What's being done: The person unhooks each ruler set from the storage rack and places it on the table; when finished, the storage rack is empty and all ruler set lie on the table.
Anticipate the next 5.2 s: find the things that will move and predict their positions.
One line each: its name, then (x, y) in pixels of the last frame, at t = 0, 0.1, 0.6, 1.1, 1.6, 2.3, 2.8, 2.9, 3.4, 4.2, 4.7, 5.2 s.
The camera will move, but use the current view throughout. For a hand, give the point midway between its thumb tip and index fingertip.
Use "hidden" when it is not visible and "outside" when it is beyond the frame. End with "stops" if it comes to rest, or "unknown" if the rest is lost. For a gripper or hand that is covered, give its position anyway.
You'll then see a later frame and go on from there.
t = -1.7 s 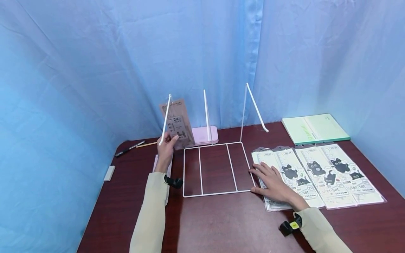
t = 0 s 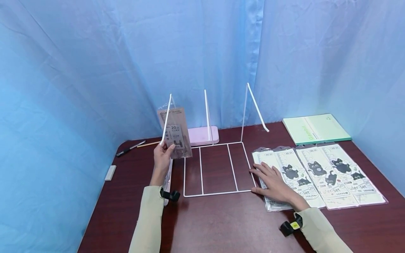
pink packaged ruler set: (175, 133) (175, 134) (174, 137) (174, 139) (173, 141) (173, 144) (172, 146) (172, 147) (171, 148) (170, 151) (170, 154) (169, 157)
left hand: (177, 140) (176, 141) (175, 144) (176, 147) (176, 149) (175, 152) (175, 154) (175, 154) (175, 155) (173, 158) (173, 162) (173, 165)

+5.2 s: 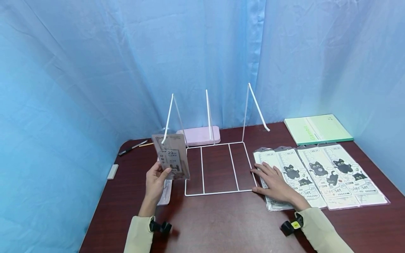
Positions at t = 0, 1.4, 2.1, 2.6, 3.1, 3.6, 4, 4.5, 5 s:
pink packaged ruler set: (171, 156) (168, 164) (166, 166) (160, 166) (151, 164) (143, 162) (135, 161) (131, 165) (135, 173)
left hand: (174, 164) (173, 172) (171, 175) (166, 175) (158, 172) (150, 170) (142, 171) (134, 172) (132, 176)

